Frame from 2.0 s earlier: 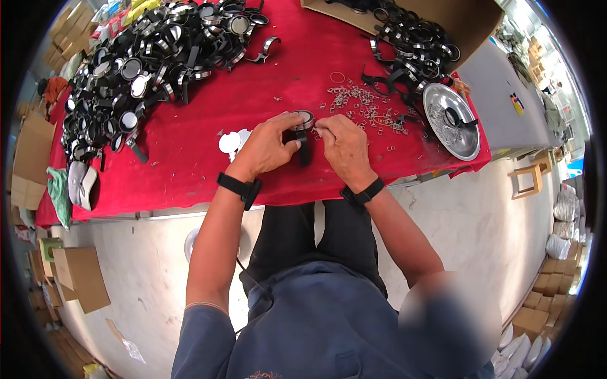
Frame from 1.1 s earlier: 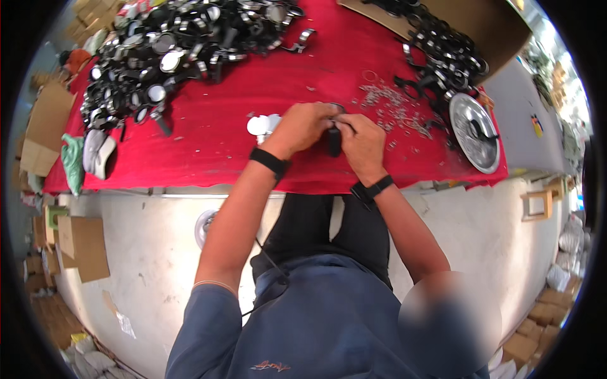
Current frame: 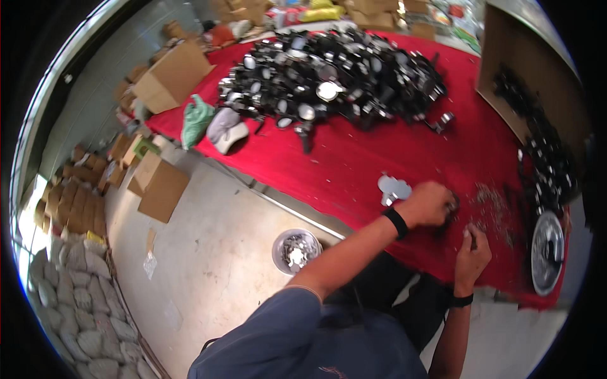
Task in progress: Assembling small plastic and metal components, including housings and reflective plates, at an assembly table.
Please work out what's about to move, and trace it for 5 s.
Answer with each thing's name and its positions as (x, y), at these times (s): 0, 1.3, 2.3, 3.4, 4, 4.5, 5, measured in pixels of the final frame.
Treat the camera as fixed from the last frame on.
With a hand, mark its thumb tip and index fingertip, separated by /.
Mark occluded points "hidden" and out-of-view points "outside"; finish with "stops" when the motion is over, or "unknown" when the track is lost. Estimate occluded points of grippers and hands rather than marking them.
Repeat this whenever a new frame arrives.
black plastic housing with round reflective plate: (451, 207) (434, 196) stops
small metal pin: hidden hidden (446, 213) (431, 199) (431, 198) (436, 201) (434, 203)
left hand: (443, 209)/(449, 205) (423, 198)/(433, 188) (428, 199)/(440, 190) (426, 198)/(438, 189) (429, 201)/(440, 191) stops
right hand: (468, 232)/(470, 225) (530, 259)/(531, 257) (454, 211)/(451, 211) (435, 201)/(431, 203) (437, 203)/(435, 203) (439, 203)/(439, 204) (439, 205)/(439, 205)

